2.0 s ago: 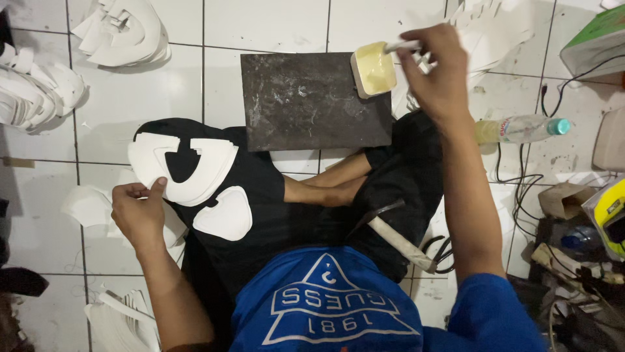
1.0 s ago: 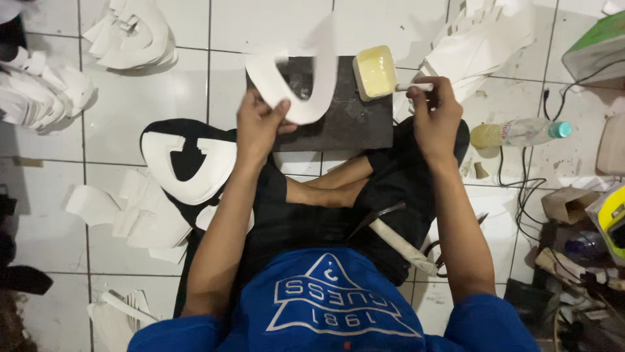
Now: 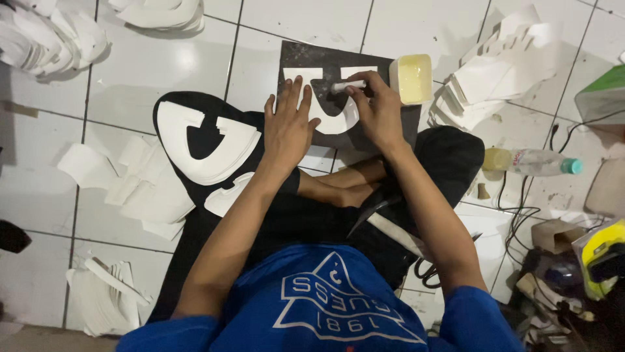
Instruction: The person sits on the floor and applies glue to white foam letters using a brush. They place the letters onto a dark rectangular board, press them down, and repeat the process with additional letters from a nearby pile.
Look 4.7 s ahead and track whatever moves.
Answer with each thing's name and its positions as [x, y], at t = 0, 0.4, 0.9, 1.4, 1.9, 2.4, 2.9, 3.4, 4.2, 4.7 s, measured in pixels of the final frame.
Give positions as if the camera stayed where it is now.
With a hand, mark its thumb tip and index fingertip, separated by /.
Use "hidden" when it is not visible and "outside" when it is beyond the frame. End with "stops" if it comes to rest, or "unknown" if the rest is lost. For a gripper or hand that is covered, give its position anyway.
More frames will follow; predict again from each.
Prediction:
white-handled glue brush: [349, 86] [377, 86] [333, 73] [328, 76] [326, 75] [321, 73] [316, 79] [313, 80] [313, 84] [321, 107]
left hand: [318, 118]/[309, 88] [318, 118]/[307, 91] [314, 120]/[306, 97] [315, 121]/[306, 96] [315, 120]/[306, 100] [314, 121]/[305, 98] [319, 118]/[297, 77] stops
right hand: [349, 88]/[349, 79] [382, 87]/[385, 78] [335, 75]/[333, 71] [330, 77]/[330, 72] [325, 75]/[326, 70] [320, 73]/[321, 66] [314, 81]/[314, 73] [315, 83]/[313, 76] [317, 85]/[313, 81] [326, 108]/[325, 106]

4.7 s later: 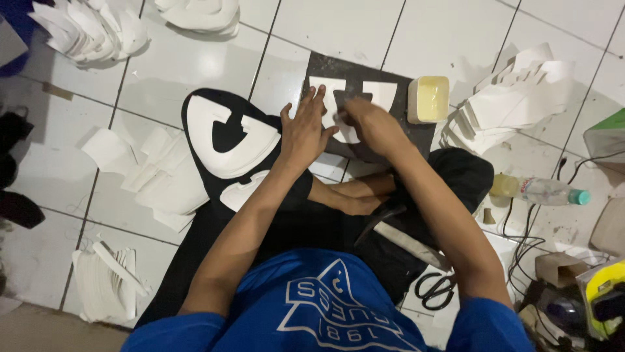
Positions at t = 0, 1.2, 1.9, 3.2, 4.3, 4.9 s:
white-handled glue brush: [342, 115] [415, 62] [437, 97] [472, 125] [477, 96] [374, 84]
left hand: [337, 128]/[322, 86] [335, 129]/[323, 90] [337, 130]/[327, 114] [341, 135]/[326, 115] [375, 152]/[377, 128] [374, 168]/[373, 135]
right hand: [347, 117]/[346, 115] [414, 70]/[417, 42] [434, 101]/[433, 90] [469, 127]/[478, 122] [480, 96]/[487, 94] [376, 84]/[378, 81]

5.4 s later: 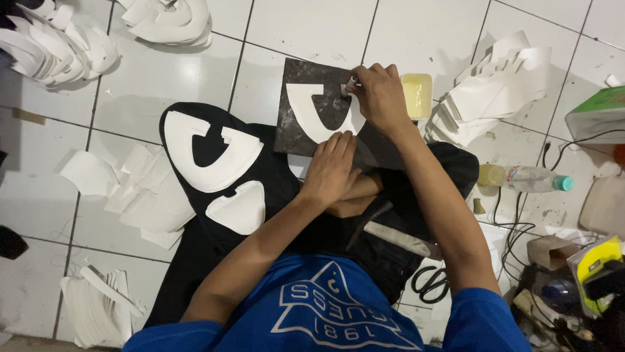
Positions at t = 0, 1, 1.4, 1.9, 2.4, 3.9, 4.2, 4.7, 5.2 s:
white-handled glue brush: [350, 87] [357, 89] [360, 101] [357, 116] [392, 87] [421, 124] [428, 122] [394, 122] [352, 122]
left hand: [358, 170]/[355, 136] [354, 172]/[355, 138] [351, 174]/[354, 137] [350, 166]/[350, 137] [340, 161]/[349, 140] stops
right hand: [351, 84]/[353, 84] [364, 90]/[362, 83] [360, 103]/[361, 94] [356, 119]/[355, 111] [398, 91]/[393, 81] [415, 126]/[426, 123] [422, 122]/[434, 120] [395, 123]/[397, 114] [359, 123]/[352, 117]

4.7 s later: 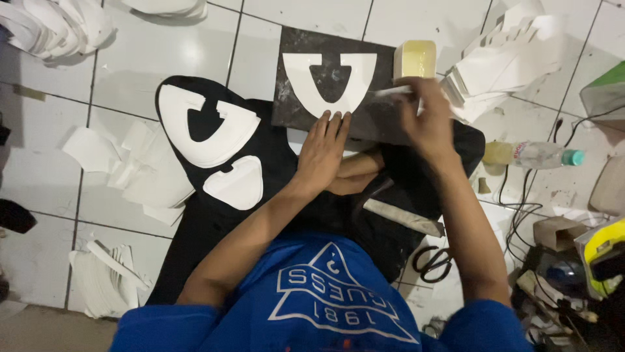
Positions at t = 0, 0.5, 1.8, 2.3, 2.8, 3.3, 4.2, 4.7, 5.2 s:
white-handled glue brush: [394, 92] [351, 94] [420, 59] [417, 69] [422, 90] [362, 89] [322, 90] [337, 102] [359, 76]
left hand: [344, 138]/[344, 110] [340, 141]/[347, 115] [338, 141]/[346, 117] [339, 141]/[346, 116] [338, 140]/[346, 115] [342, 142]/[345, 117] [340, 144]/[340, 137] [339, 144]/[345, 123] [340, 138]/[347, 114]
right hand: [395, 93]/[397, 83] [359, 95]/[351, 88] [423, 59]/[422, 54] [416, 71]/[419, 64] [420, 94]/[426, 86] [365, 89]/[364, 84] [322, 90]/[321, 85] [341, 101]/[339, 99] [361, 76]/[360, 70]

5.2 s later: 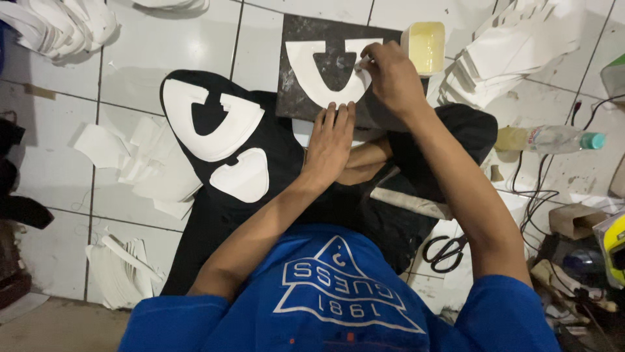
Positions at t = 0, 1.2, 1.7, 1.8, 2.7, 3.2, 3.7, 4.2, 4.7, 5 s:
white-handled glue brush: [363, 63] [328, 45] [324, 25] [322, 22] [331, 90] [356, 74] [356, 74] [365, 72] [404, 138] [407, 152]
left hand: [345, 127]/[351, 103] [345, 127]/[350, 104] [348, 131]/[350, 103] [351, 131]/[349, 102] [326, 104]/[309, 87] [327, 105]/[312, 87] [326, 104]/[311, 86] [328, 105]/[312, 88] [337, 112]/[336, 110] [336, 109]/[341, 107]
right hand: [365, 62]/[364, 56] [333, 46]/[331, 41] [336, 36]/[328, 17] [330, 20]/[325, 13] [337, 92]/[332, 91] [362, 74]/[356, 75] [362, 79]/[354, 71] [374, 75]/[367, 68] [407, 142]/[411, 133] [410, 155]/[415, 151]

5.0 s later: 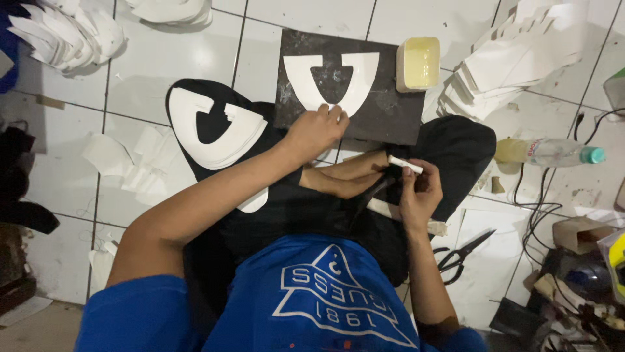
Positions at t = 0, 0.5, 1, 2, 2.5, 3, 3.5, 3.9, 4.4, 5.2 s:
white-handled glue brush: [404, 164] [411, 168] [412, 168] [536, 120] [484, 103] [501, 83] [520, 100] [523, 121] [435, 61] [451, 82]
white U-shaped foam letter: [332, 108] [308, 6] outside outside outside outside hidden hidden hidden hidden
hammer with pale handle: [391, 211] [391, 211] [391, 211] [391, 211] [391, 211] [391, 211] [417, 217] [425, 260] [403, 261] [403, 261]
left hand: [334, 121]/[339, 119] outside unknown
right hand: [408, 168]/[412, 163] [417, 172]/[420, 168] [416, 171]/[418, 168] [544, 125]/[539, 127] [490, 112]/[483, 112] [513, 90]/[508, 94] [536, 104]/[530, 98] [531, 122]/[531, 118] [437, 62]/[441, 55] [441, 86]/[454, 86]

